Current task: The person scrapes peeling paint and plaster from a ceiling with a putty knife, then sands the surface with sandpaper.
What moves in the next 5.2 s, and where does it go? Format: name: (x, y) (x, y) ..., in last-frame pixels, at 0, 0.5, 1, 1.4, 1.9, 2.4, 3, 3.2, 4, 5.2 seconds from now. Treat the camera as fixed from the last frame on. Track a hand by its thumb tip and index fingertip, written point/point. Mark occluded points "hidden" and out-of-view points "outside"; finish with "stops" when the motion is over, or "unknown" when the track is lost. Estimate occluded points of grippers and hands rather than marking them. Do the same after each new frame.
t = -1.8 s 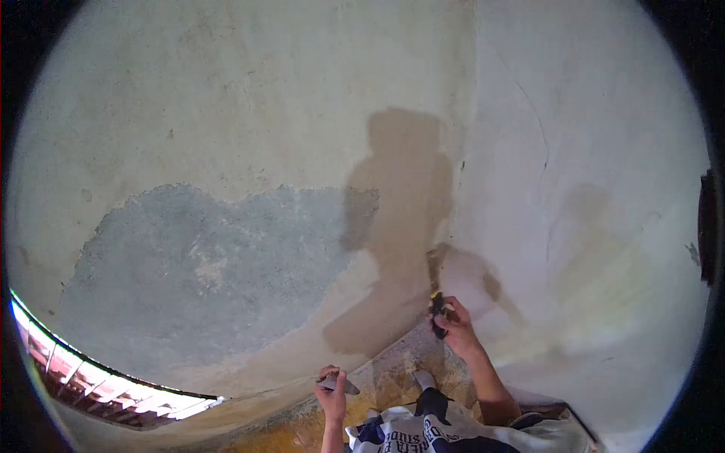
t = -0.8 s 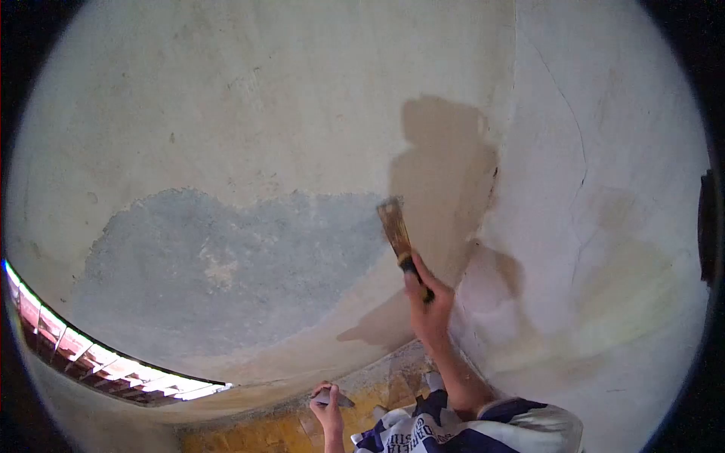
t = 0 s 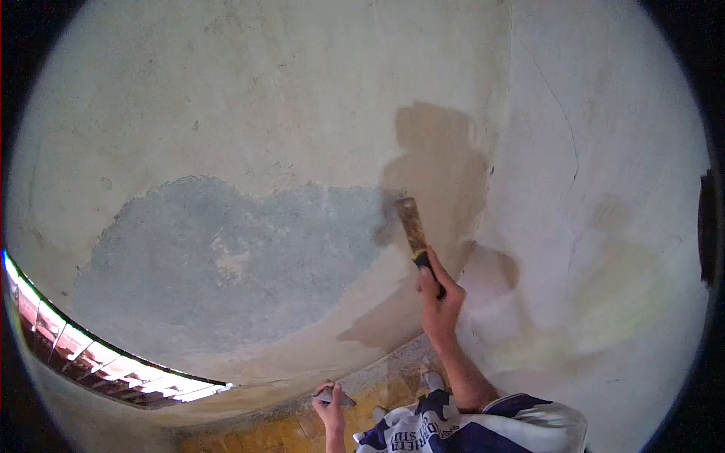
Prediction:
putty knife with black and yellow handle: (419, 250) (403, 241) (407, 244) (408, 243) (408, 237) (422, 258) (416, 286) (406, 282) (405, 285) (374, 307)
folded gray sandpaper: (334, 396) (338, 399) (340, 401) (343, 399) (343, 393) (344, 393) (349, 391) (356, 388) (356, 390) (320, 397)
left hand: (338, 387)/(335, 389) (343, 388)/(340, 390) (343, 390)/(339, 390) (347, 388)/(342, 389) (349, 383)/(345, 384) (349, 381)/(345, 382) (354, 380)/(350, 381) (360, 377)/(356, 379) (359, 379)/(356, 381) (327, 389)/(321, 388)
right hand: (425, 270)/(429, 249) (406, 264)/(410, 244) (410, 259)/(411, 241) (414, 261)/(415, 243) (422, 262)/(422, 242) (424, 272)/(425, 251) (413, 313)/(424, 282) (411, 307)/(416, 278) (411, 303)/(413, 279) (377, 329)/(385, 301)

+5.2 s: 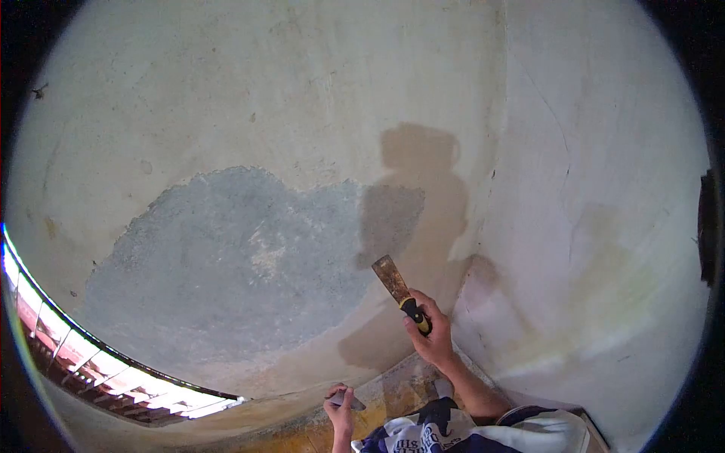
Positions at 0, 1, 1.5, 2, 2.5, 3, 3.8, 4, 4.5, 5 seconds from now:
putty knife with black and yellow handle: (403, 298) (419, 261) (404, 296) (430, 265) (429, 238) (441, 264) (438, 253) (429, 236) (421, 235) (467, 245)
folded gray sandpaper: (344, 400) (370, 390) (361, 391) (364, 388) (367, 390) (361, 393) (369, 388) (370, 387) (369, 389) (365, 396)
left hand: (351, 391)/(346, 390) (375, 378)/(371, 379) (364, 383)/(360, 382) (368, 378)/(363, 379) (373, 380)/(367, 380) (366, 383)/(362, 383) (374, 378)/(371, 379) (374, 378)/(371, 379) (376, 382)/(372, 383) (370, 386)/(365, 387)
right hand: (408, 318)/(414, 292) (423, 278)/(427, 267) (411, 316)/(417, 297) (433, 283)/(440, 263) (433, 253)/(437, 238) (446, 289)/(451, 260) (442, 277)/(445, 268) (436, 258)/(437, 255) (430, 262)/(429, 256) (468, 275)/(481, 265)

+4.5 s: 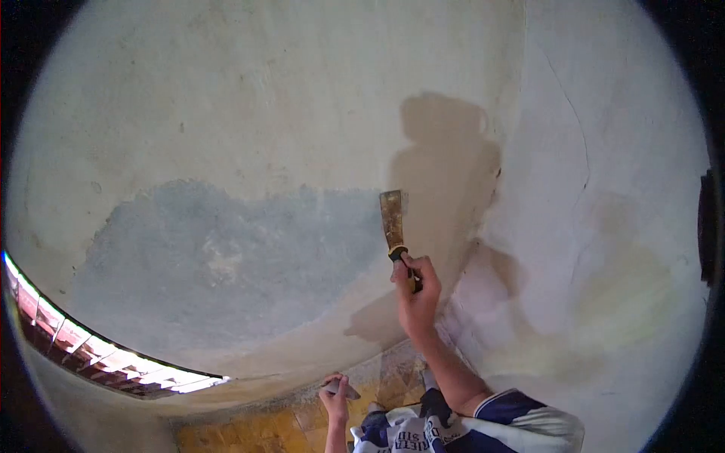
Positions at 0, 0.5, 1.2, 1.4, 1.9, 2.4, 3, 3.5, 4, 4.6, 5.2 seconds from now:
putty knife with black and yellow handle: (397, 246) (446, 267) (398, 310) (388, 270) (382, 247) (390, 245) (387, 302) (419, 366) (476, 362) (492, 332) (391, 273)
folded gray sandpaper: (340, 388) (336, 394) (356, 393) (359, 395) (360, 396) (356, 398) (334, 402) (318, 393) (285, 231) (431, 342) (386, 380)
left hand: (347, 382)/(343, 383) (342, 385)/(337, 385) (361, 384)/(357, 384) (362, 388)/(358, 389) (361, 386)/(358, 388) (355, 391)/(351, 390) (324, 399)/(328, 398) (318, 390)/(316, 385) (290, 246)/(278, 217) (430, 356)/(433, 340) (394, 381)/(382, 380)
right hand: (402, 278)/(404, 271) (443, 300)/(458, 293) (405, 376)/(411, 346) (402, 355)/(399, 316) (370, 307)/(382, 290) (381, 324)/(391, 296) (375, 336)/(380, 306) (409, 372)/(417, 368) (467, 361)/(469, 366) (479, 334)/(488, 334) (379, 349)/(381, 338)

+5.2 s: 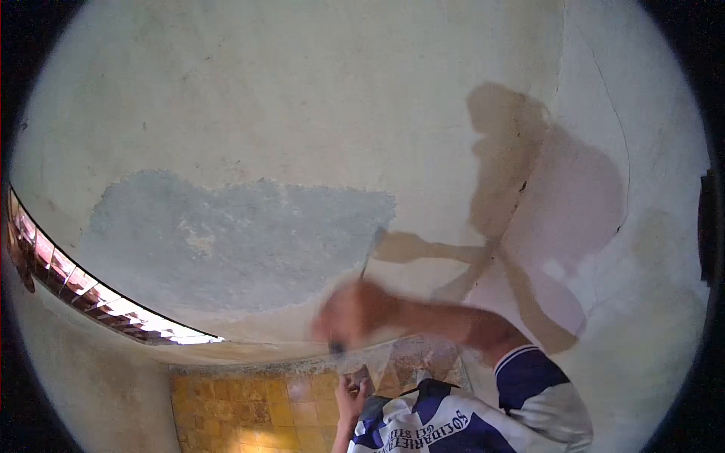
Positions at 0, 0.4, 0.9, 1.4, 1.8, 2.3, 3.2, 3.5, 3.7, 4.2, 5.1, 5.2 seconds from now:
putty knife with black and yellow handle: (359, 282) (361, 284) (390, 334) (349, 338) (362, 340) (353, 309) (358, 277) (360, 272) (359, 290) (362, 305) (360, 278) (360, 305)
folded gray sandpaper: (358, 379) (348, 391) (346, 380) (349, 381) (352, 381) (355, 382) (351, 383) (350, 384) (348, 385) (355, 390) (350, 385) (350, 385)
left hand: (365, 382)/(354, 378) (348, 390)/(340, 389) (351, 381)/(342, 380) (359, 378)/(348, 373) (356, 383)/(347, 385) (351, 375)/(344, 373) (351, 383)/(341, 381) (352, 385)/(344, 385) (346, 384)/(338, 386) stops
right hand: (325, 357)/(328, 347) (327, 337)/(331, 328) (364, 377)/(363, 367) (330, 379)/(328, 372) (333, 377)/(331, 372) (326, 348)/(325, 341) (326, 349)/(327, 338) (323, 327)/(330, 321) (331, 320)/(338, 315) (334, 370)/(344, 361) (332, 320)/(342, 309) (329, 309)/(340, 298)

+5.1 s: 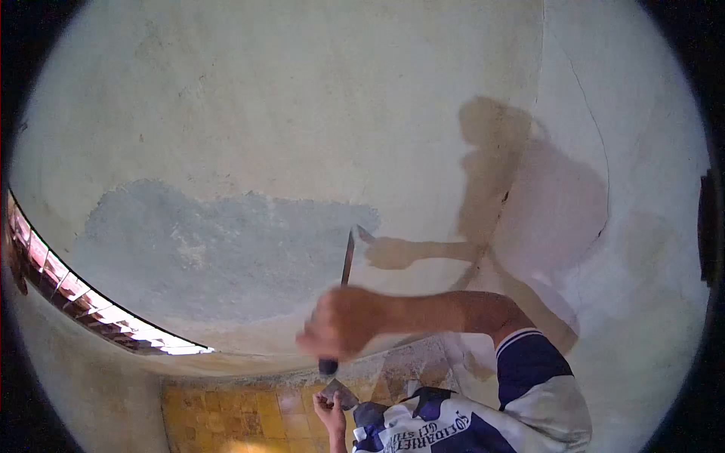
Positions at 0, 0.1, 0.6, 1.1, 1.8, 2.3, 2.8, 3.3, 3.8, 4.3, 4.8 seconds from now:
putty knife with black and yellow handle: (343, 287) (343, 312) (359, 365) (354, 335) (336, 297) (356, 274) (355, 277) (355, 348) (426, 317) (328, 350) (322, 359)
folded gray sandpaper: (339, 394) (339, 394) (338, 395) (335, 374) (343, 388) (345, 394) (344, 388) (327, 389) (303, 366) (250, 346) (236, 336)
left hand: (338, 393)/(328, 394) (337, 392)/(327, 392) (338, 395)/(329, 395) (345, 379)/(334, 374) (345, 387)/(335, 386) (344, 393)/(335, 396) (342, 390)/(333, 387) (338, 388)/(329, 389) (304, 368)/(293, 361) (252, 351)/(249, 338) (230, 337)/(226, 337)
right hand: (316, 327)/(326, 316) (314, 317)/(324, 306) (347, 382)/(353, 365) (341, 375)/(348, 361) (312, 366)/(315, 356) (320, 348)/(327, 336) (324, 336)/(332, 326) (351, 391)/(337, 377) (413, 342)/(431, 319) (329, 365)/(344, 360) (305, 365)/(325, 358)

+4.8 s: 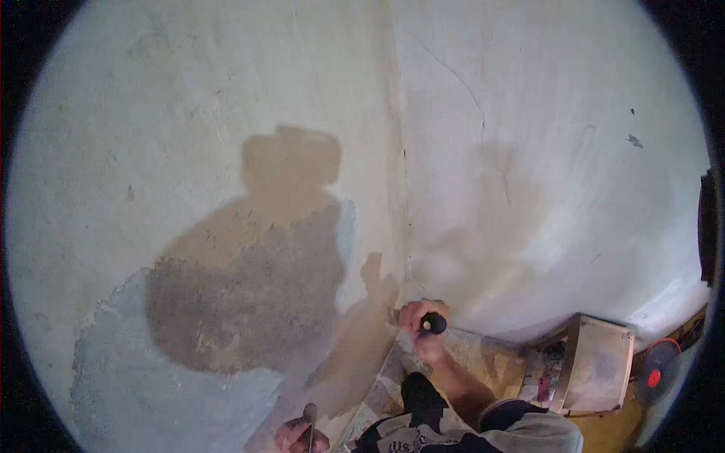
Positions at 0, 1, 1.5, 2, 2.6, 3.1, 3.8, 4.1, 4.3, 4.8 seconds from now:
putty knife with black and yellow handle: (421, 322) (404, 274) (391, 307) (377, 240) (370, 250) (379, 241) (396, 348) (400, 377) (411, 377) (390, 292)
folded gray sandpaper: (310, 421) (278, 404) (285, 407) (285, 407) (293, 391) (301, 390) (306, 420) (328, 421) (324, 426) (346, 416)
left hand: (308, 428)/(304, 431) (289, 393)/(285, 397) (290, 395)/(285, 399) (291, 397)/(287, 400) (289, 393)/(285, 396) (289, 395)/(285, 397) (303, 423)/(300, 424) (322, 426)/(323, 420) (318, 432)/(317, 426) (346, 424)/(334, 424)
right hand: (421, 332)/(416, 326) (410, 310)/(406, 302) (417, 341)/(409, 336) (369, 292)/(375, 288) (440, 313)/(423, 300) (398, 282)/(387, 273) (378, 371)/(380, 361) (389, 389)/(393, 380) (396, 386)/(403, 380) (398, 359)/(409, 335)

